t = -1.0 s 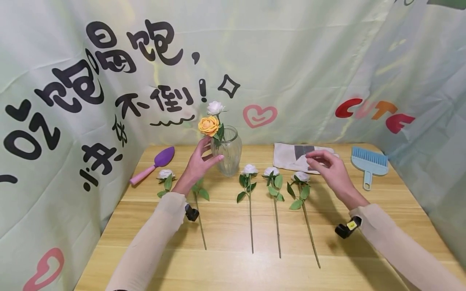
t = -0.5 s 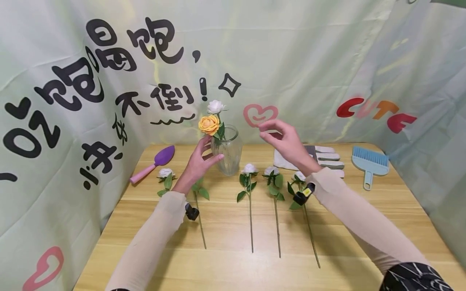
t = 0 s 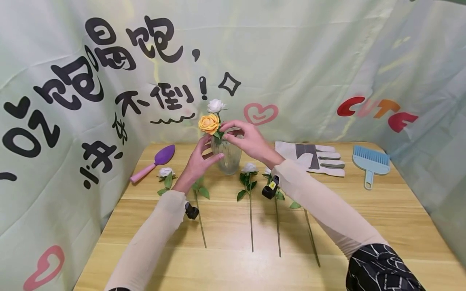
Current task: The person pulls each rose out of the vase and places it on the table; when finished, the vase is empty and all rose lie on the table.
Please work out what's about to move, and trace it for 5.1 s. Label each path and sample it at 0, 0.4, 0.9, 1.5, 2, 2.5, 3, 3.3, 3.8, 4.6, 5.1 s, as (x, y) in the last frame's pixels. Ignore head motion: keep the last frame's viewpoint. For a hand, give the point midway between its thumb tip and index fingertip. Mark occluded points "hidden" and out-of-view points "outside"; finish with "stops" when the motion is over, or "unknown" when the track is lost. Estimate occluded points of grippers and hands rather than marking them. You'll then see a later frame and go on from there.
orange rose: (210, 125) (208, 125) (213, 116) (283, 55) (348, 79) (354, 149) (340, 184) (339, 188) (337, 186) (345, 190) (345, 190)
right hand: (225, 133) (219, 137) (220, 128) (273, 70) (339, 99) (355, 166) (344, 198) (342, 201) (339, 196) (348, 165) (305, 121)

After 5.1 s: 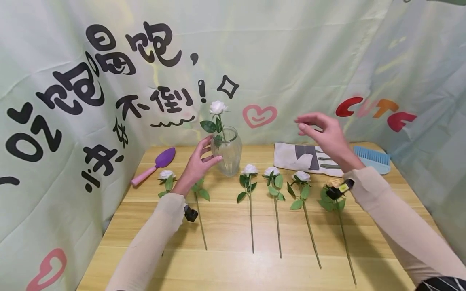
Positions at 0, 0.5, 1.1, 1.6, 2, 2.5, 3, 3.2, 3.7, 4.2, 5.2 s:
white rose: (218, 108) (218, 108) (218, 108) (214, 111) (212, 111) (228, 91) (263, 48) (303, 22) (364, 41) (405, 95) (361, 187)
right hand: (302, 122) (252, 122) (226, 132) (222, 130) (221, 129) (234, 111) (259, 76) (292, 56) (355, 73) (400, 122) (369, 205)

